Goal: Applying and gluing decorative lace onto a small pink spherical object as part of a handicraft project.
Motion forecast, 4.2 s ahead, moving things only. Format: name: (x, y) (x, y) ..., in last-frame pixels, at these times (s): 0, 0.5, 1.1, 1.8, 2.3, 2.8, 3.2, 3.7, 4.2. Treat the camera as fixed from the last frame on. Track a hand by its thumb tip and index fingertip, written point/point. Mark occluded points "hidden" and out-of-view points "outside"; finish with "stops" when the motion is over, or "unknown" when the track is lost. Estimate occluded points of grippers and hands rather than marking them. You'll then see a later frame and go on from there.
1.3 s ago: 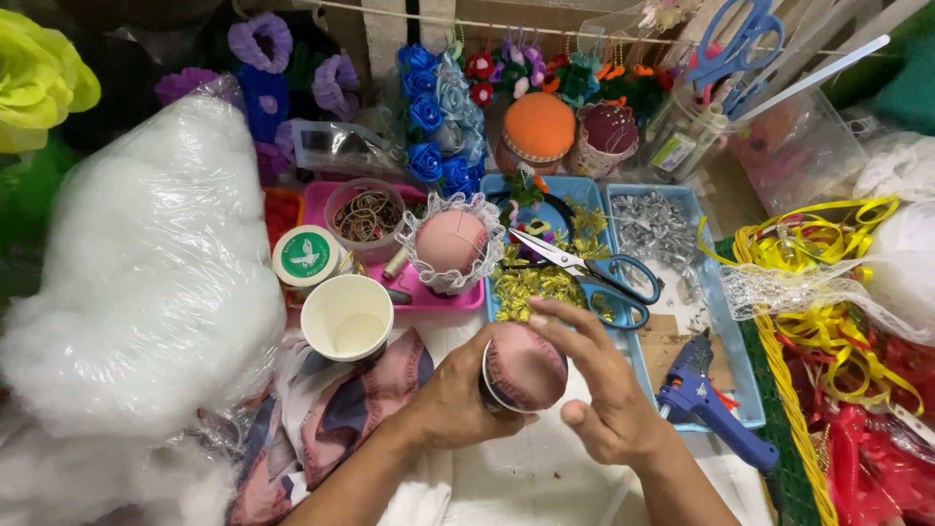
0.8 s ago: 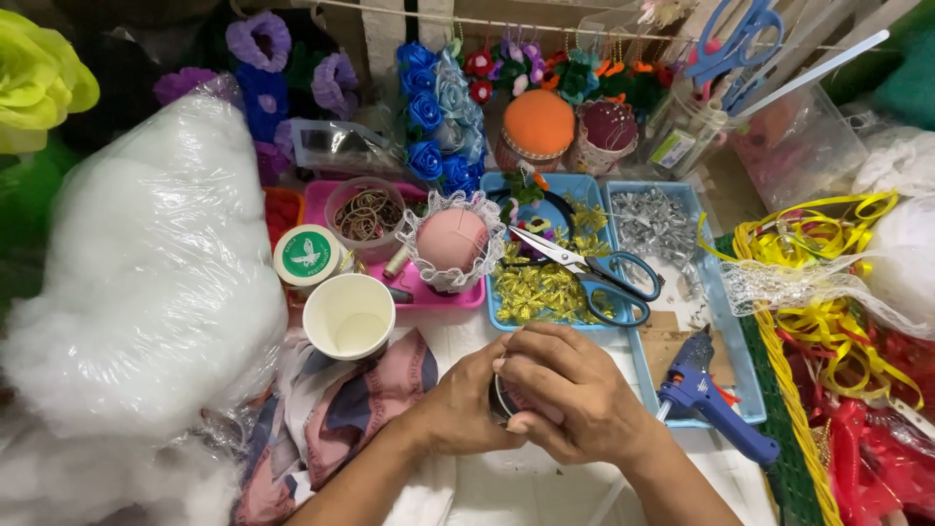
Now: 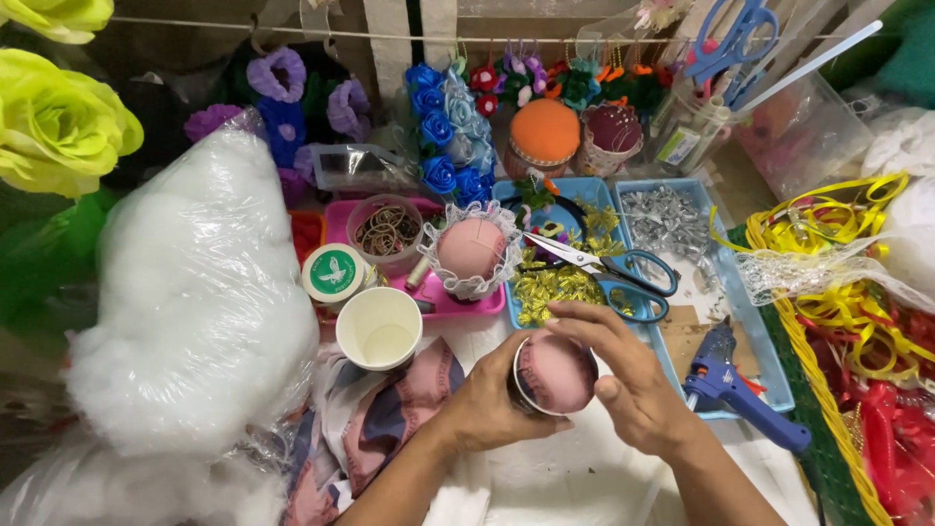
pink fabric ball in a dark paper cup: (552, 374) (555, 377) (558, 368) (542, 371) (543, 392) (534, 384) (540, 388) (530, 394) (536, 383)
left hand: (568, 423)/(552, 334) (572, 425)/(555, 333) (561, 405)/(556, 336) (525, 394)/(550, 338) (565, 433)/(557, 336) (557, 422)/(551, 347) (564, 429)/(556, 333) stops
right hand: (607, 384)/(549, 326) (590, 408)/(541, 335) (569, 391)/(537, 336) (546, 393)/(519, 336) (530, 424)/(512, 368) (513, 401)/(507, 372) (542, 424)/(512, 367) (506, 408)/(514, 402) (576, 377)/(539, 338)

